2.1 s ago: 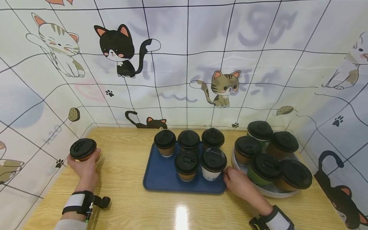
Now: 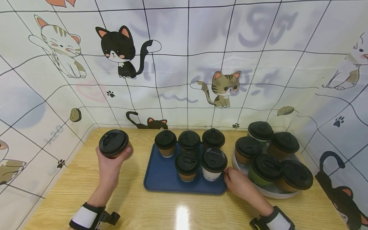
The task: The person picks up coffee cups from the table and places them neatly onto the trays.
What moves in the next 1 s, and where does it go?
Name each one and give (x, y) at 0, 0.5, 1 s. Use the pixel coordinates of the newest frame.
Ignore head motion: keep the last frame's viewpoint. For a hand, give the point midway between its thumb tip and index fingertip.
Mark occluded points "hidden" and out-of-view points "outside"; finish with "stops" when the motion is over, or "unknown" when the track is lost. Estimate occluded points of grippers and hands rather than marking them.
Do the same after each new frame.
brown paper coffee cup with black lid: (114, 145) (135, 151) (150, 160)
left hand: (120, 145) (140, 152) (154, 161)

